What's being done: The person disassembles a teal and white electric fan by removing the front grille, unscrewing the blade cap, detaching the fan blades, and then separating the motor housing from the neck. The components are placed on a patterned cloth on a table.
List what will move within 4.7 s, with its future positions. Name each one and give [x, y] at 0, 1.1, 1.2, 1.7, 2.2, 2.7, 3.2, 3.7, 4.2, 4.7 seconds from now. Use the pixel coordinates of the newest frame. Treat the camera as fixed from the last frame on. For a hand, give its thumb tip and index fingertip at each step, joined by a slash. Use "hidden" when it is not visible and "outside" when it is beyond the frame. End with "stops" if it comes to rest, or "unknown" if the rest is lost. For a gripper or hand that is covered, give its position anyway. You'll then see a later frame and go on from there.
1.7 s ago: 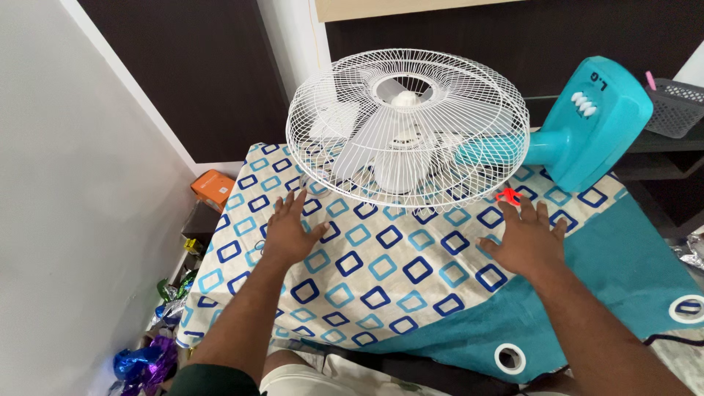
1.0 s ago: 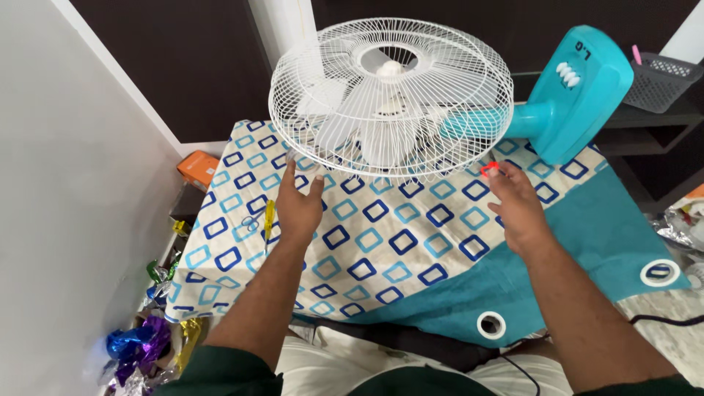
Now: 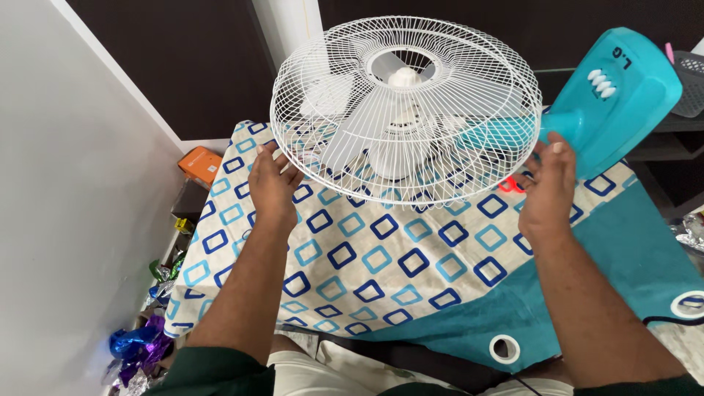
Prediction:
yellow screwdriver: hidden [331, 235] [362, 241] [440, 227] [497, 211] [473, 217] [439, 226] [503, 215] [509, 183] [487, 178]
left hand: [261, 148]/[277, 142] [328, 243]/[328, 231] [357, 253]/[358, 240] [407, 244]/[407, 235] [372, 210]/[344, 188] [394, 199]/[368, 171] [391, 194]/[367, 166] [389, 188]/[365, 166] [395, 184]/[369, 163] [394, 179]/[368, 159]
right hand: [558, 146]/[551, 133] [389, 242]/[390, 225] [393, 242]/[389, 227] [465, 223]/[457, 221] [515, 222]/[516, 201] [477, 231]/[487, 209] [443, 252]/[443, 237] [507, 225]/[520, 209] [522, 178]/[518, 175] [517, 177]/[493, 174]

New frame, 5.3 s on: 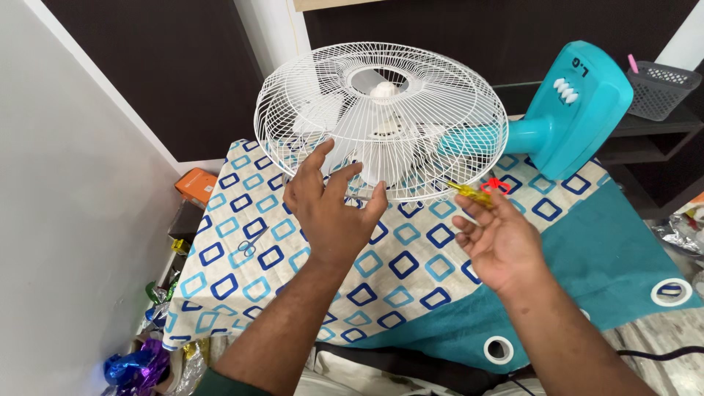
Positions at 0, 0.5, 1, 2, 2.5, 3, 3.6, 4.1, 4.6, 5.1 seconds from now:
yellow screwdriver: [471, 192] [541, 193] [564, 161] [547, 131] [507, 106] [331, 169] [289, 240] [356, 219] [394, 222] [478, 225]
white wire front grille: [381, 112] [381, 112] [381, 112] [391, 106] [337, 90] [182, 164] [173, 272] [257, 216] [270, 216] [265, 220]
left hand: [380, 190]/[359, 170] [367, 185]/[331, 162] [249, 146]/[260, 147] [274, 124]/[256, 125] [201, 136]/[190, 126] [79, 264]/[78, 232] [85, 367]/[76, 355] [184, 247]/[156, 243] [205, 235]/[175, 230] [270, 165]/[272, 152]
right hand: [498, 194]/[475, 194] [573, 185]/[563, 183] [549, 143]/[544, 135] [532, 111]/[526, 95] [485, 84]/[488, 60] [301, 160]/[324, 112] [265, 240]/[263, 215] [337, 216]/[345, 194] [374, 210]/[369, 214] [506, 186]/[467, 196]

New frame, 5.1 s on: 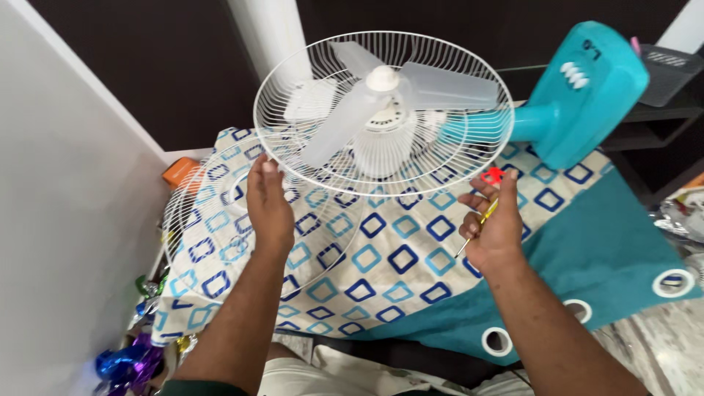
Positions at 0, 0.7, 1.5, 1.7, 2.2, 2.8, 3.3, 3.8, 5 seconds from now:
yellow screwdriver: [485, 217] [504, 217] [521, 228] [515, 227] [423, 229] [352, 132] [372, 124] [374, 126] [367, 133]
white blade cap: [383, 78] [402, 120] [414, 147] [416, 148] [416, 148] [416, 149] [418, 146] [416, 147] [413, 150]
translucent three-blade fan rotor: [382, 92] [399, 128] [409, 150] [411, 152] [411, 152] [406, 148] stops
teal fan body with white rear grille: [449, 126] [465, 143] [476, 147] stops
left hand: [267, 156]/[268, 142] [322, 231]/[282, 192] [331, 244]/[290, 207] [327, 242]/[277, 208] [421, 266]/[403, 224] [376, 137]/[354, 153] [398, 129]/[387, 149] [398, 132]/[388, 155] [394, 136]/[385, 159]
right hand: [515, 176]/[474, 186] [480, 222]/[484, 201] [499, 221]/[517, 216] [493, 225]/[508, 214] [424, 222]/[417, 220] [413, 150]/[439, 143] [406, 144]/[435, 155] [407, 154]/[432, 150] [404, 163]/[424, 145]

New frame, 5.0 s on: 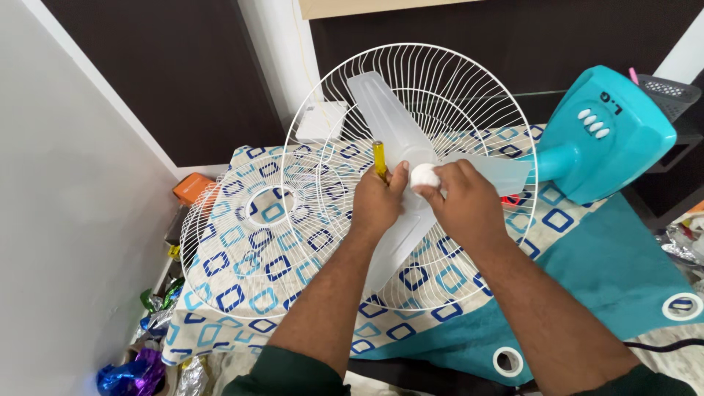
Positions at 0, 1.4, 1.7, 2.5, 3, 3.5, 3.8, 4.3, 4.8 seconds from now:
white blade cap: [425, 178] [424, 182] [423, 181] [426, 180] [426, 180] [424, 183] [425, 182] [497, 165] [573, 245]
right hand: [417, 191]/[436, 174] [421, 199]/[435, 174] [425, 199]/[426, 171] [421, 198]/[444, 174] [424, 204]/[430, 165] [422, 201]/[425, 174] [421, 202]/[430, 165] [486, 180]/[507, 160] [565, 252]/[591, 235]

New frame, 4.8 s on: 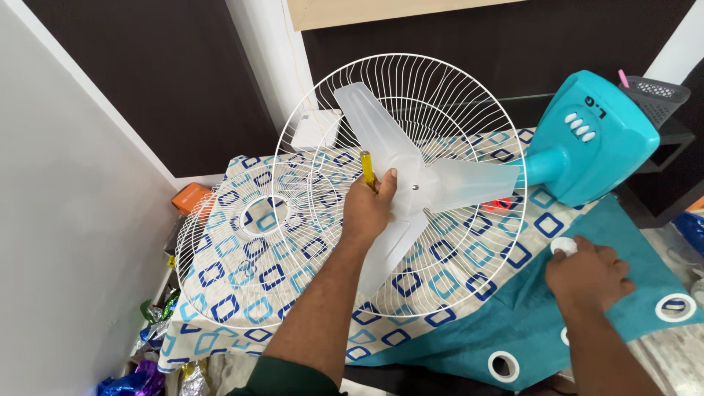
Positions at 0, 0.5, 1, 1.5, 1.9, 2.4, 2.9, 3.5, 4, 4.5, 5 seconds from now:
yellow screwdriver: [367, 171] [369, 172] [368, 176] [355, 162] [180, 214] [164, 282] [199, 279] [185, 350] [185, 323] [134, 295] [141, 292]
white wire front grille: [268, 242] [268, 242] [268, 242] [268, 242] [268, 242] [268, 242] [268, 242] [268, 242] [255, 234] [233, 221] [244, 221]
translucent three-blade fan rotor: [414, 186] [412, 179] [412, 180] [425, 167] [248, 179] [216, 239] [263, 232] [266, 208] [284, 202] [309, 197] [342, 185]
left hand: [395, 174]/[384, 197] [420, 188]/[393, 194] [421, 187]/[401, 192] [415, 170]/[402, 173] [229, 187]/[236, 190] [198, 253]/[208, 251] [222, 251]/[248, 249] [207, 320]/[221, 324] [185, 294]/[212, 278] [136, 271]/[163, 264] [153, 277]/[169, 261]
right hand: [557, 255]/[582, 238] [412, 293]/[410, 245] [407, 300]/[406, 251] [413, 295]/[412, 249] [412, 291]/[404, 240] [387, 288]/[398, 250] [315, 326]/[308, 298] [324, 291]/[317, 268] [338, 286]/[331, 264] [350, 286]/[345, 262] [366, 276]/[363, 252]

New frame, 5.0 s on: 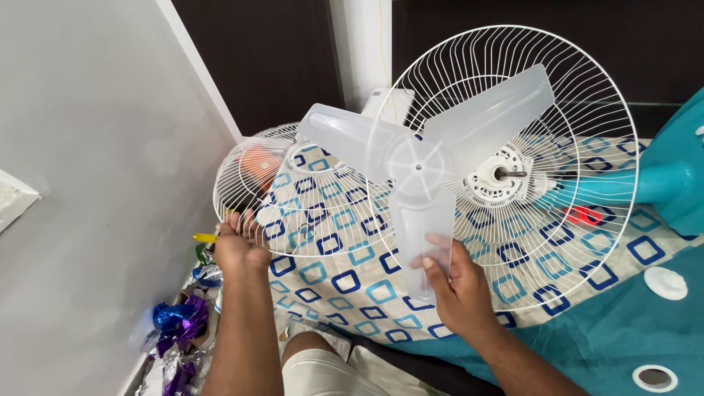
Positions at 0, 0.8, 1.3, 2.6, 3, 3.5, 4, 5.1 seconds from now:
yellow screwdriver: [207, 238] [22, 248] [261, 265] [279, 275] [312, 250] [261, 199] [304, 219] [609, 281]
white wire front grille: [306, 189] [118, 136] [226, 220] [294, 203] stops
translucent three-blade fan rotor: [418, 167] [402, 172] [420, 164] [372, 169] [321, 190] [271, 163] [317, 197] [317, 197]
left hand: [219, 226]/[234, 215] [39, 220]/[62, 208] [240, 256]/[248, 244] [287, 264]/[291, 259] [329, 253]/[337, 254] [279, 202]/[284, 206] [315, 225]/[310, 229] [472, 216]/[470, 153]
right hand: [427, 264]/[427, 239] [419, 266]/[418, 241] [428, 261]/[427, 237] [408, 263]/[401, 238] [381, 287]/[370, 257] [443, 284]/[440, 268] [464, 285]/[467, 260] [595, 298]/[602, 294]

